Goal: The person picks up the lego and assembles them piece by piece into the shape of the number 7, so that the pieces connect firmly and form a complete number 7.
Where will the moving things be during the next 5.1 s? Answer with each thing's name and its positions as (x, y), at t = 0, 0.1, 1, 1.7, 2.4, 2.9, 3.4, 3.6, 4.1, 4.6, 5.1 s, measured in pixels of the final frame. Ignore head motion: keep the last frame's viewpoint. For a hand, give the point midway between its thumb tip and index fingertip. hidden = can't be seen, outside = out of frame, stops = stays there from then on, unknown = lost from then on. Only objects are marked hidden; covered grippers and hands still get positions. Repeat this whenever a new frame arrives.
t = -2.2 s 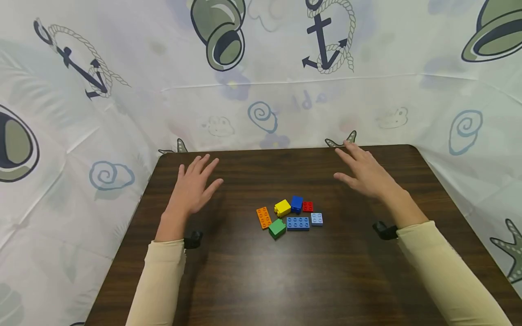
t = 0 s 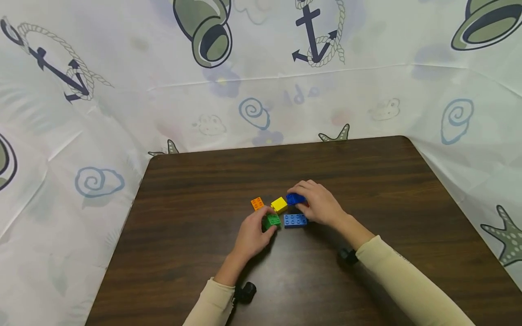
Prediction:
dark blue square brick: (294, 198) (291, 197) (271, 213) stops
left hand: (269, 220) (268, 219) (266, 213) (268, 215) (268, 214) (267, 216) (268, 216) (268, 216) (268, 215) (270, 210) (270, 208)
right hand: (285, 199) (282, 199) (266, 214) stops

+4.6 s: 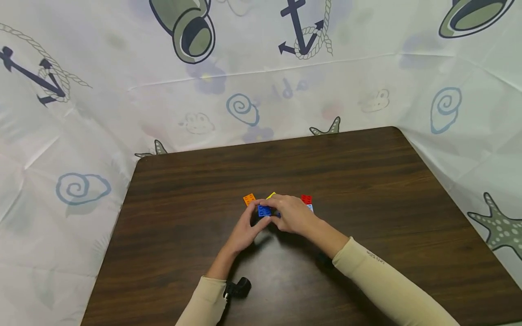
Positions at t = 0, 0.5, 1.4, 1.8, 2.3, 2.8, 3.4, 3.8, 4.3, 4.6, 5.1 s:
yellow square brick: (271, 197) (271, 197) (272, 204) (274, 199) (264, 191) (254, 206) (258, 207) stops
right hand: (257, 211) (257, 211) (265, 204) (266, 198) (262, 192) (253, 204) stops

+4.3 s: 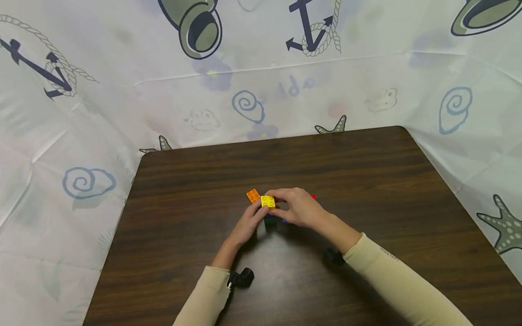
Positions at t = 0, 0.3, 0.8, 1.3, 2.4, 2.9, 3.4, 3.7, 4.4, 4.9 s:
orange long brick: (254, 196) (254, 196) (254, 196) (254, 196) (254, 196) (254, 196) (261, 190) (274, 191) (269, 180) (258, 195)
right hand: (260, 206) (260, 204) (259, 206) (260, 206) (268, 184) (263, 196) (264, 195) (272, 196) (267, 184) (260, 199)

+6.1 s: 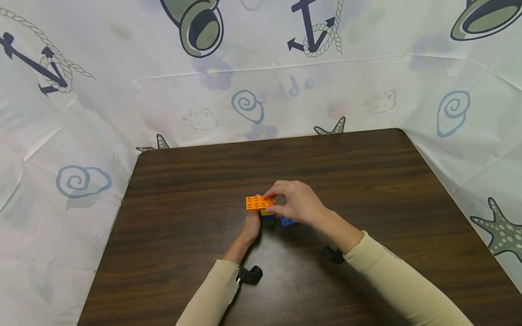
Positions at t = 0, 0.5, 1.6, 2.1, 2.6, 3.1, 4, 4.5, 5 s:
red square brick: (311, 198) (311, 198) (311, 198) (311, 198) (311, 198) (311, 201) (262, 196) (247, 203) (240, 204)
left hand: (256, 201) (260, 208) (263, 201) (264, 202) (265, 203) (264, 201) (248, 200) (240, 203) (235, 204)
right hand: (259, 205) (259, 205) (259, 204) (280, 195) (303, 198) (304, 202) (255, 199) (241, 205) (247, 205)

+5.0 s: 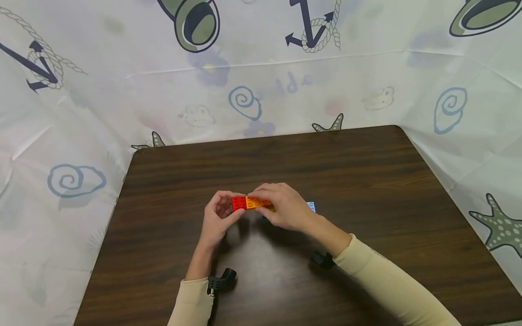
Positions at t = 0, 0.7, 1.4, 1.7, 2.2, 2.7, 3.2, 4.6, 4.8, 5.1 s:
orange long brick: (259, 202) (260, 201) (262, 200) (262, 200) (262, 200) (262, 200) (262, 200) hidden hidden (274, 203)
blue long brick: (290, 217) (290, 217) (290, 217) (290, 217) (293, 215) (295, 194) (262, 185) (255, 196) stops
left hand: (233, 203) (237, 203) (239, 202) (239, 201) (239, 201) (240, 202) (239, 200) (240, 198) (241, 197) (235, 190)
right hand: (245, 204) (246, 203) (255, 193) (273, 197) (284, 217) (286, 196) (255, 190) (244, 193) stops

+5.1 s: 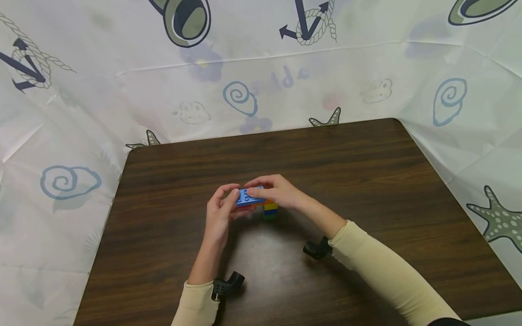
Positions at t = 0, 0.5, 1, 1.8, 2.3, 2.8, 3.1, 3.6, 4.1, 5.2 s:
pale blue square brick: hidden hidden hidden hidden hidden hidden hidden (306, 207) (306, 203) (270, 190)
left hand: (231, 188) (231, 189) (235, 190) (237, 190) (238, 191) (245, 192) (249, 198) stops
right hand: (242, 189) (242, 189) (242, 190) (242, 189) (241, 188) (242, 188) (246, 186) (288, 196) (295, 204) (261, 193)

